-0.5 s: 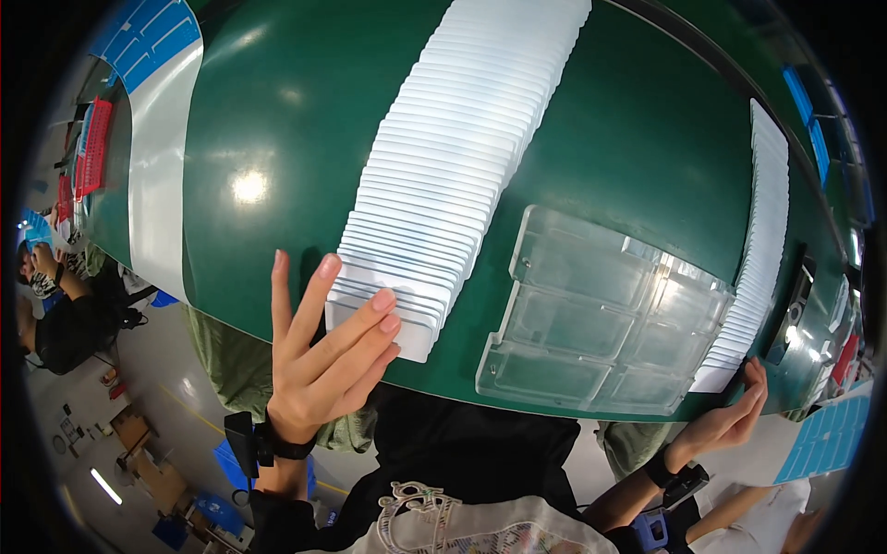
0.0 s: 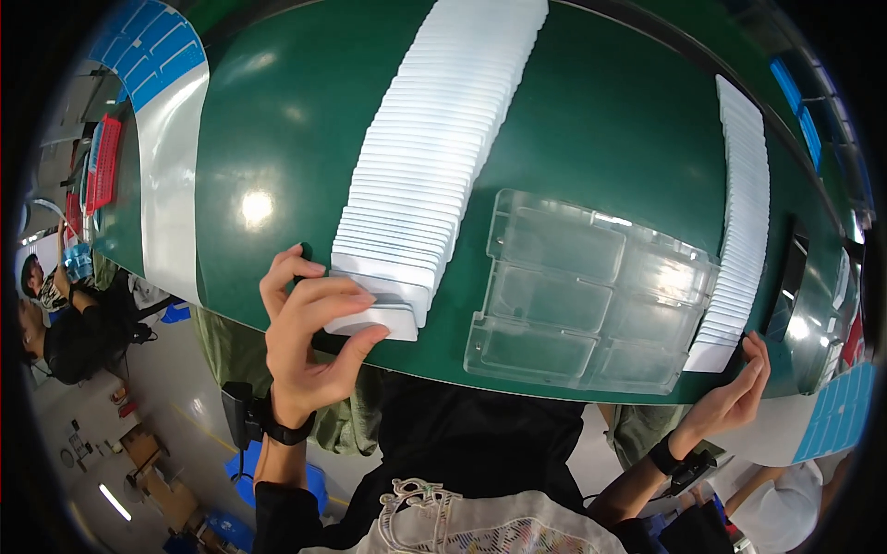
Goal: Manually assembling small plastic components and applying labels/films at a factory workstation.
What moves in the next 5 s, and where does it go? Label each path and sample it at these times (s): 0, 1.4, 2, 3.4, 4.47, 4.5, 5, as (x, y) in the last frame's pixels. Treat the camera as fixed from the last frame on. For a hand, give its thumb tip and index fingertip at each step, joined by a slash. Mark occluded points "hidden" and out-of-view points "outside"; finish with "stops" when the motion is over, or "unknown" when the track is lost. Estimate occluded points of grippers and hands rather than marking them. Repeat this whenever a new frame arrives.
white plastic card with blue printed face: (377, 305) (324, 315) (243, 279) (241, 256) (237, 257) (238, 256) (234, 271)
left hand: (379, 326)/(361, 304) (327, 326)/(303, 315) (230, 267)/(227, 247) (223, 244)/(237, 232) (210, 256)/(241, 225) (209, 257)/(241, 223) (209, 270)/(235, 228)
right hand: (761, 362)/(747, 344) (757, 353)/(741, 341) (739, 360)/(733, 343) (746, 352)/(746, 334) (728, 361)/(745, 340) (721, 363)/(743, 340) (689, 379)/(722, 343)

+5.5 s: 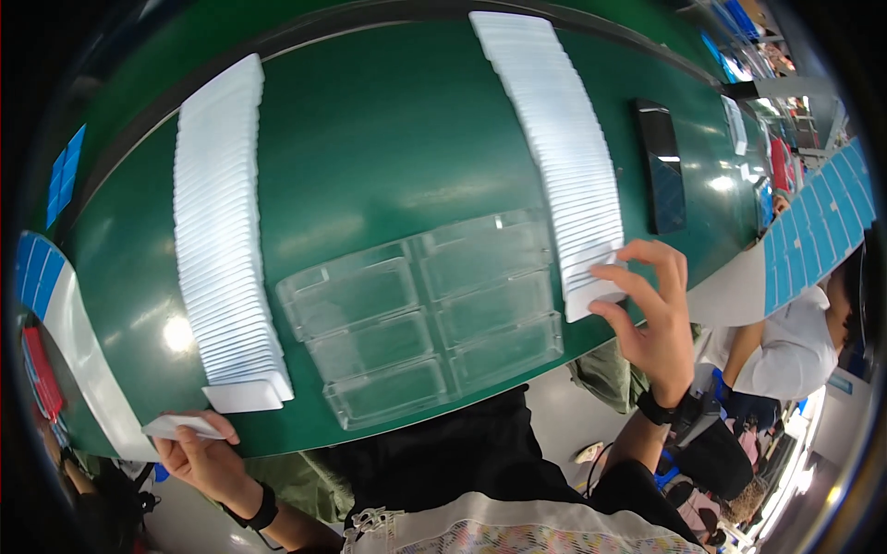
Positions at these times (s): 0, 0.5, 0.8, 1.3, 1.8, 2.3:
white plastic card with blue printed face: (184, 427) (385, 433) (411, 406) (366, 368) (397, 330) (379, 290)
white plastic card: hidden (383, 418) (401, 397) (341, 351) (385, 348) (385, 348)
white plastic card: hidden (390, 404) (404, 374) (401, 389) stops
white plastic card with blue printed face: (595, 287) (574, 392) (520, 353) (549, 315) (521, 297) (495, 268)
left hand: (174, 424)/(172, 401) (361, 438)/(374, 407) (386, 399)/(411, 385) (353, 366)/(347, 352) (377, 351)/(398, 321) (359, 299)/(367, 250)
right hand: (602, 306)/(605, 273) (583, 381)/(580, 370) (538, 357)/(519, 343) (558, 314)/(535, 293) (527, 302)/(504, 287) (496, 270)/(501, 245)

